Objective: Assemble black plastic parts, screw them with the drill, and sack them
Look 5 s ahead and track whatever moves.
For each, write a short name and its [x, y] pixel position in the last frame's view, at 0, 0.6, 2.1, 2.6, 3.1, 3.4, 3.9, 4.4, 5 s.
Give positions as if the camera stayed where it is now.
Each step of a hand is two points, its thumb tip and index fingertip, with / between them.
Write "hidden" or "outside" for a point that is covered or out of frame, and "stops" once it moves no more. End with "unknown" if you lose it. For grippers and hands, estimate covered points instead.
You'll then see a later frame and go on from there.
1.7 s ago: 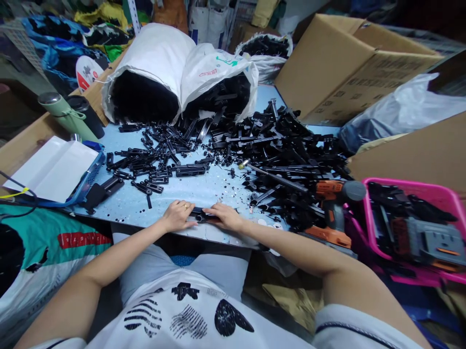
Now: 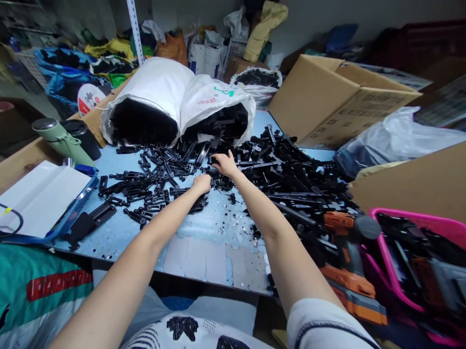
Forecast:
black plastic hinged housing: [186, 197] [187, 209] stops
black plastic hinged housing: hidden [200, 203] [177, 242] [177, 242] [176, 245] [177, 244] [190, 242] stops
flat black plastic strip: [214, 161] [215, 221] hidden hidden hidden hidden hidden hidden hidden
black plastic lever: hidden hidden [224, 219] [209, 260] [207, 256] [206, 254] [221, 253] stops
left hand: [210, 183]/[210, 181] [200, 210]/[204, 198] [191, 246]/[196, 236] [193, 247]/[198, 238] [196, 258]/[195, 240] [200, 260]/[197, 241] [218, 203]/[221, 203] [164, 238]/[171, 236] [174, 243]/[180, 237]
right hand: [215, 163]/[212, 157] [212, 202]/[206, 190] [219, 214]/[217, 215] [209, 264]/[214, 256] [204, 257]/[205, 251] [206, 256]/[209, 250] [234, 203]/[235, 200] [232, 219]/[230, 215] [220, 216]/[217, 210]

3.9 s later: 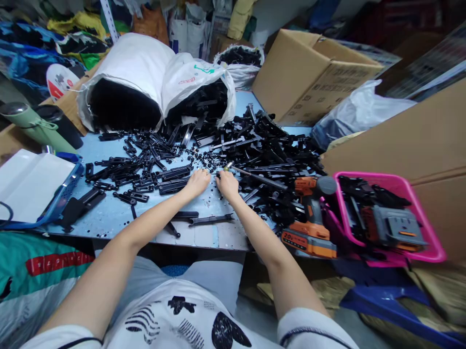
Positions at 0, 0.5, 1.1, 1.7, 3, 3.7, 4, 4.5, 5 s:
black plastic hinged housing: [181, 216] [177, 216] [178, 216] [178, 216] [185, 219] [192, 267] [181, 209] [178, 192] [177, 192]
black plastic lever: [211, 220] [211, 220] [211, 220] [211, 220] [204, 220] [201, 269] hidden hidden hidden
left hand: [203, 179]/[207, 180] [155, 212]/[162, 211] [164, 216]/[169, 210] [164, 218]/[170, 210] [189, 227]/[187, 215] [178, 274]/[194, 239] [190, 222]/[188, 208] [175, 177]/[170, 169] [152, 157]/[150, 155]
right hand: [219, 179]/[219, 176] [218, 193]/[216, 190] [206, 192]/[204, 187] [199, 210]/[197, 209] [204, 225]/[215, 218] [173, 222]/[169, 213] [174, 191]/[172, 171] [180, 143]/[189, 136] [185, 143]/[186, 139]

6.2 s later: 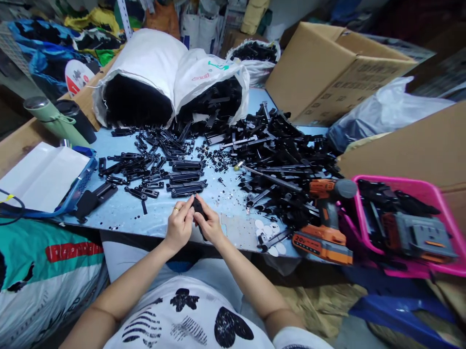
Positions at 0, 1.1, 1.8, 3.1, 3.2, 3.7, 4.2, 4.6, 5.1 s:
black plastic hinged housing: [189, 207] [185, 219] [193, 215] [189, 215] [192, 216] [210, 289] [189, 202] [182, 198] [182, 198]
black plastic lever: hidden [212, 230] [222, 216] [219, 220] [217, 221] [233, 293] hidden hidden hidden
black plastic hinged housing: hidden hidden hidden hidden hidden hidden hidden [155, 159] [189, 206]
flat black plastic strip: hidden hidden hidden hidden hidden hidden hidden [212, 134] [216, 173]
left hand: [191, 209]/[195, 196] [209, 235]/[205, 215] [227, 177]/[222, 175] [178, 219]/[179, 212] [186, 219]/[185, 210] [196, 271]/[206, 266] [192, 210]/[195, 199] [164, 162]/[162, 160] [188, 205]/[188, 201]
right hand: [193, 212]/[193, 194] [213, 231]/[216, 227] [269, 222]/[271, 219] [209, 224]/[209, 209] [212, 225]/[216, 212] [240, 274]/[218, 264] [211, 152]/[209, 147] [213, 141]/[211, 138] [211, 172]/[208, 161]

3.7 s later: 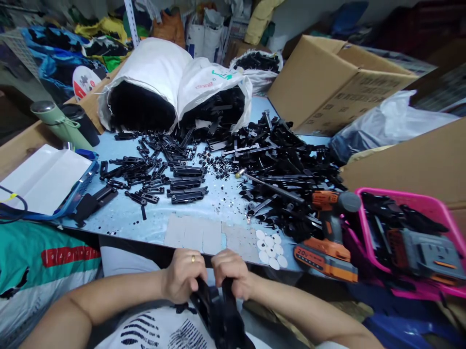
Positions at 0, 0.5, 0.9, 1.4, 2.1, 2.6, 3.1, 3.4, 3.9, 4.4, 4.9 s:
black plastic hinged housing: [206, 305] [189, 209] [182, 205] stops
black plastic hinged housing: hidden hidden [157, 165] [188, 214] [195, 218] [192, 219] [187, 215] [194, 231] [191, 230] [179, 221] [180, 222]
flat black plastic strip: hidden hidden [214, 141] [217, 181] [209, 232] [200, 227] [194, 219] hidden hidden hidden hidden
black plastic lever: hidden hidden hidden hidden hidden hidden hidden [235, 149] [228, 189] [231, 237] [224, 226]
left hand: [193, 287]/[204, 280] [191, 217]/[195, 207] [165, 167]/[163, 165] [187, 212]/[187, 209] [195, 225]/[197, 213] [190, 224]/[195, 208] [185, 222]/[185, 207] [187, 234]/[194, 219] [195, 220]/[198, 206] [195, 225]/[196, 220] [196, 226]/[197, 220]
right hand: [238, 292]/[216, 278] [212, 159]/[211, 154] [215, 147]/[213, 145] [212, 180]/[209, 169] [209, 222]/[202, 209] [199, 232]/[199, 211] [195, 220]/[193, 203] [232, 158]/[229, 149] [228, 189]/[224, 184] [232, 235]/[226, 228] [228, 233]/[234, 228]

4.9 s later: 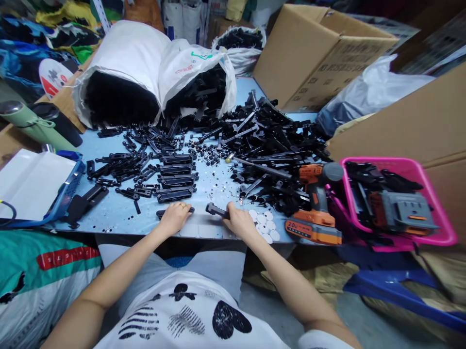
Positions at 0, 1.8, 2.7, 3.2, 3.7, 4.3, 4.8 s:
black plastic hinged housing: [175, 212] [184, 215] [182, 215] [182, 215] [183, 214] [185, 216] [180, 214]
black plastic lever: [218, 211] [208, 214] [208, 214] [208, 214] [208, 214] [213, 217] [222, 224]
left hand: [190, 213]/[191, 209] [211, 165]/[213, 167] [167, 222]/[170, 215] [164, 222]/[170, 214] [166, 217]/[170, 211] [202, 226]/[196, 211] [185, 225]/[185, 222]
right hand: [222, 216]/[227, 212] [227, 174]/[226, 175] [202, 197]/[200, 196] [200, 207]/[199, 209] [200, 211]/[199, 215] [203, 221]/[197, 211] [187, 221]/[180, 207]

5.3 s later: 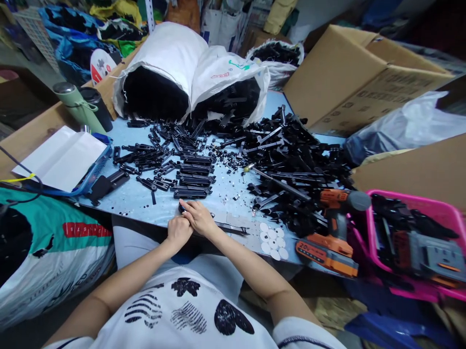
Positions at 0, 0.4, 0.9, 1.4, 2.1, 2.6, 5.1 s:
orange cordless drill: [336, 233] [336, 233] [336, 233] [336, 233] [336, 233] [336, 233] [204, 154]
black plastic hinged housing: [186, 209] [183, 212] [183, 212] [194, 212] [197, 222] [207, 293] hidden
black plastic lever: [231, 229] [231, 229] [231, 229] [216, 224] [220, 228] [231, 301] hidden
left hand: [186, 221]/[185, 224] [186, 222]/[182, 225] [186, 222]/[182, 224] [181, 212]/[183, 208] [204, 222]/[197, 221] [196, 287]/[215, 279] [220, 189]/[210, 172]
right hand: [183, 214]/[178, 202] [182, 215]/[178, 203] [181, 215]/[178, 204] [214, 229]/[221, 218] [219, 236]/[233, 232] [236, 296]/[209, 271] [196, 163]/[198, 163]

